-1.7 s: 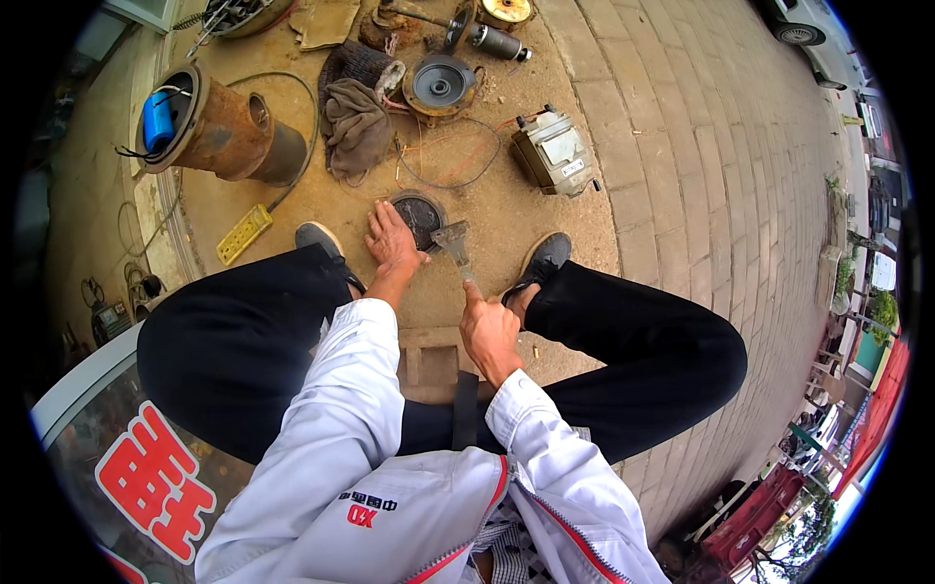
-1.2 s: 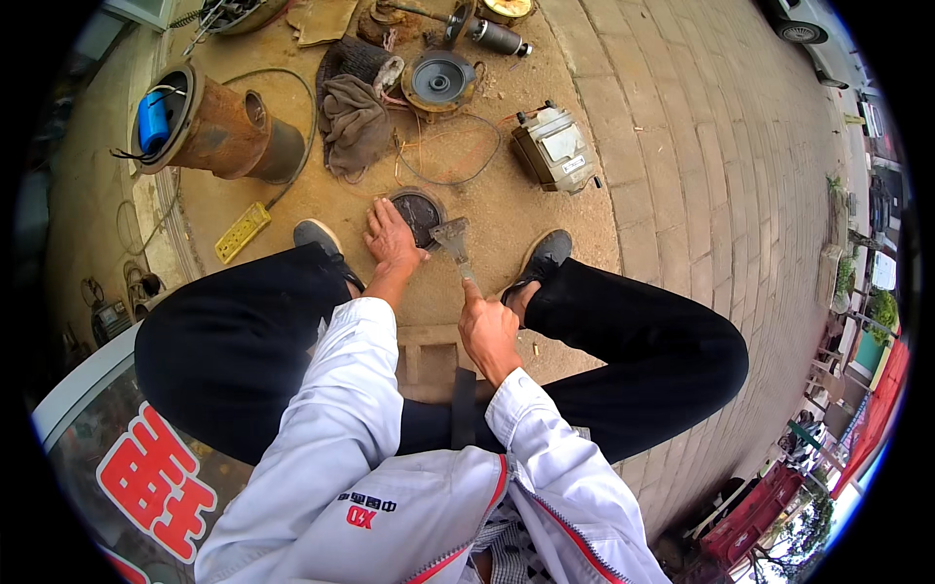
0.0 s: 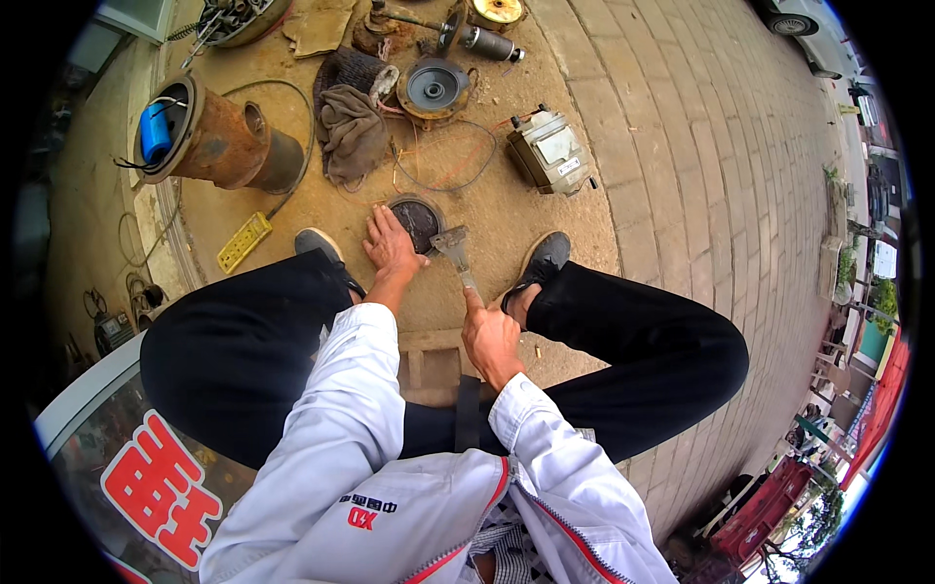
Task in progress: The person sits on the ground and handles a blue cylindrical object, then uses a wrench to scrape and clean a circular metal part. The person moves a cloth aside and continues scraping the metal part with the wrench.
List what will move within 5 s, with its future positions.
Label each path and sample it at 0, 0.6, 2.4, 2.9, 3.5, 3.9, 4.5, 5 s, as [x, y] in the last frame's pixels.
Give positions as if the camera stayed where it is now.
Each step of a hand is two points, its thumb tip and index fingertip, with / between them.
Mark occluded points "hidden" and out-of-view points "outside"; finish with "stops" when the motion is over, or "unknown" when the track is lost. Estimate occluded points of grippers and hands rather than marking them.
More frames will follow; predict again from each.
adjustable wrench: [457, 254] [455, 253] [446, 231] [447, 231] [436, 213] [444, 232] stops
right hand: [474, 315]/[470, 288] [472, 311]/[470, 285] [464, 292]/[460, 264] [464, 285]/[459, 257] [460, 277]/[455, 249] [462, 281]/[458, 253] [466, 291]/[462, 265] [467, 288]/[462, 263]

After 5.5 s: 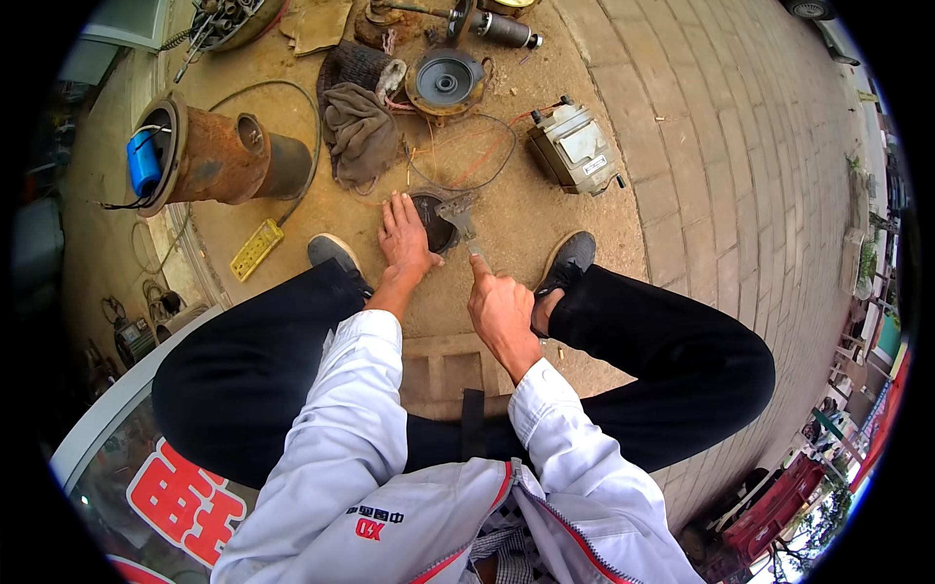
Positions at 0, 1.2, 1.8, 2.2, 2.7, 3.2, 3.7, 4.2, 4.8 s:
adjustable wrench: [465, 228] [478, 249] [470, 237] [467, 233] [466, 225] [470, 214] [500, 251] [474, 254] [468, 258]
dark round metal cover: hidden [430, 214] [430, 213] [430, 213] [430, 214] [432, 216] [451, 220] [432, 221] [429, 220]
right hand: [484, 291]/[481, 261] [495, 304]/[490, 279] [486, 299]/[484, 270] [487, 302]/[484, 275] [486, 292]/[482, 264] [488, 281]/[485, 258] [512, 301]/[511, 286] [489, 313]/[487, 287] [486, 311]/[481, 286]

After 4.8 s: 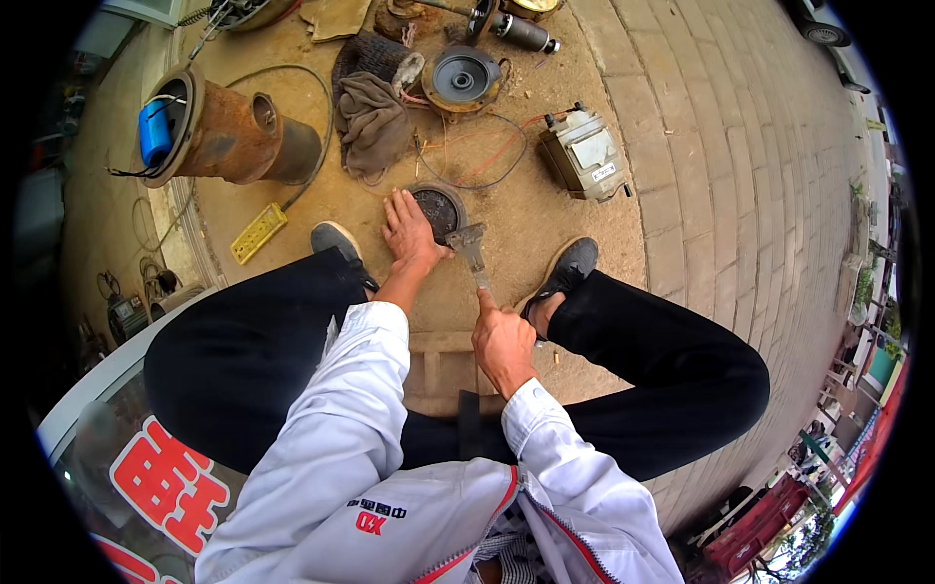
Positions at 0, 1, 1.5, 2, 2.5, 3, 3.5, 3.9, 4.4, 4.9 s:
adjustable wrench: [473, 254] [469, 222] [479, 243] [475, 247] [476, 253] [477, 253] [473, 248] [475, 243] stops
right hand: [487, 308]/[484, 284] [486, 287]/[485, 262] [490, 302]/[490, 277] [488, 309]/[488, 284] [486, 300]/[485, 278] [488, 307]/[488, 284] [493, 311]/[491, 287] [488, 306]/[486, 281] [487, 296]/[486, 274] [488, 291]/[487, 270]

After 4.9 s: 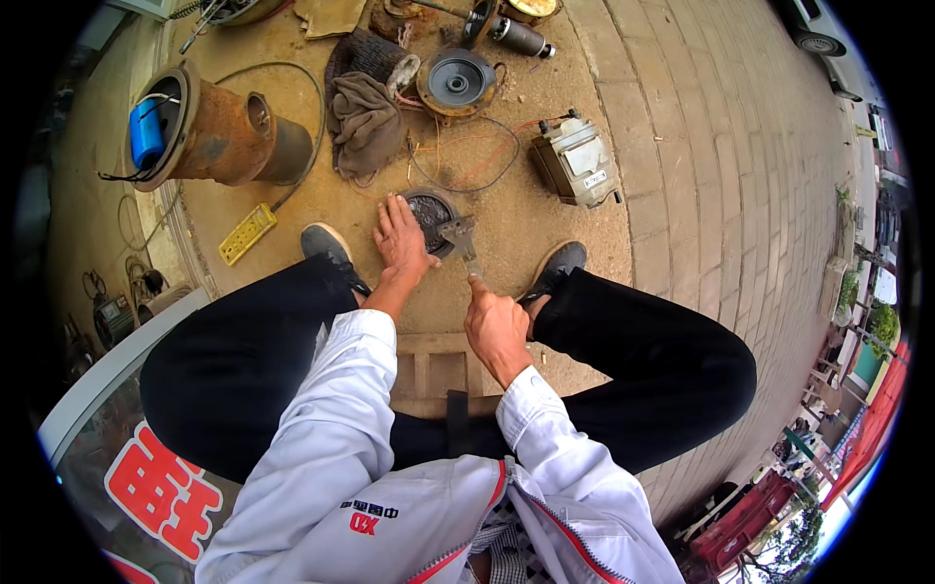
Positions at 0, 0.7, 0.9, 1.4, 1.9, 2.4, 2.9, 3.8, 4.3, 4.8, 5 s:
adjustable wrench: [465, 245] [466, 247] [460, 224] [469, 253] [464, 243] [460, 242] [462, 255] [465, 241] [463, 237] [471, 248] [476, 248]
right hand: [478, 297]/[476, 275] [479, 298]/[477, 277] [476, 292]/[473, 270] [484, 304]/[481, 285] [478, 305]/[475, 282] [477, 302]/[474, 277] [477, 316]/[474, 291] [479, 305]/[476, 283] [478, 294]/[475, 272] [484, 297]/[480, 279] [487, 303]/[484, 282]

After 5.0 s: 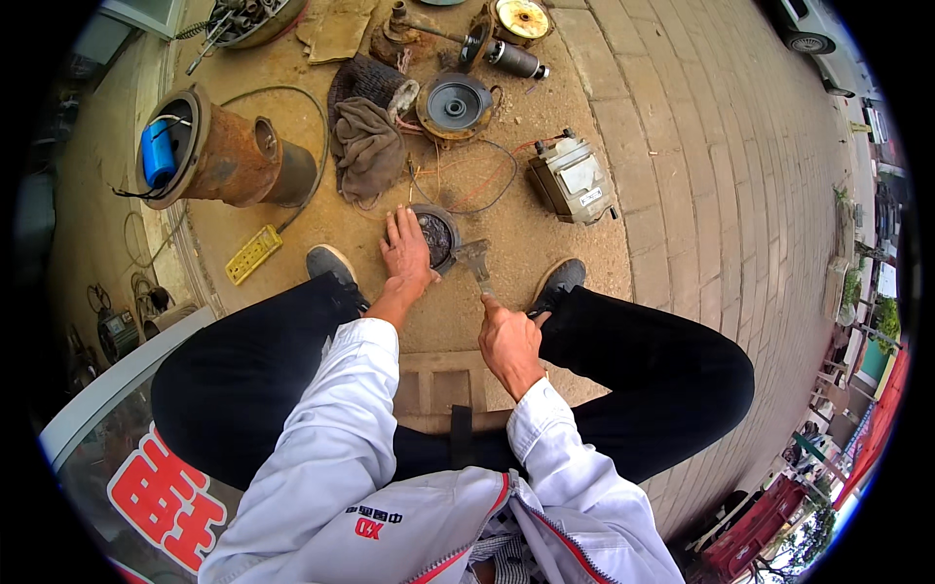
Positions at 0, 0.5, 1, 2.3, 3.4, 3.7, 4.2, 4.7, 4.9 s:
adjustable wrench: [478, 266] [470, 282] [470, 275] [458, 248] [467, 257] [471, 276] [465, 257] [471, 270] [469, 268]
right hand: [489, 319]/[486, 299] [484, 328]/[481, 311] [483, 328]/[483, 309] [475, 305]/[474, 284] [484, 303]/[481, 283] [484, 331]/[482, 309] [483, 322]/[481, 301] [487, 319]/[483, 300] [484, 308]/[479, 288]

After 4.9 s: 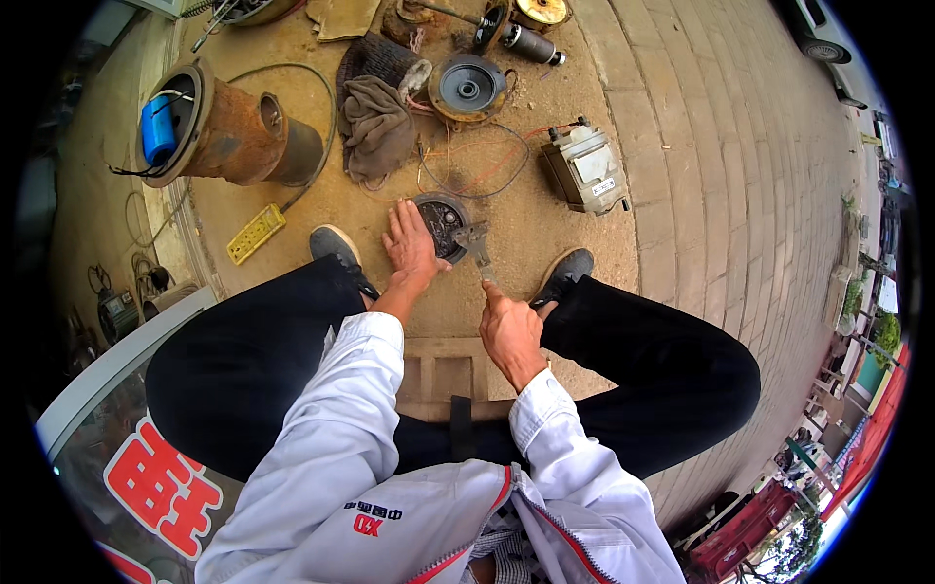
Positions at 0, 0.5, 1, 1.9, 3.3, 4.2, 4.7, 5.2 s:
adjustable wrench: [476, 248] [466, 216] [476, 254] [466, 261] [468, 254] [466, 242] [456, 230] [455, 243]
dark round metal cover: [440, 228] [442, 221] [439, 218] [434, 219] [434, 220] [436, 218] [427, 217] [422, 211]
right hand: [490, 291]/[486, 269] [482, 271]/[478, 246] [494, 303]/[489, 286] [478, 313]/[476, 293] [483, 310]/[479, 290] [485, 295]/[479, 276] [471, 284]/[467, 265] [462, 286]/[462, 264]

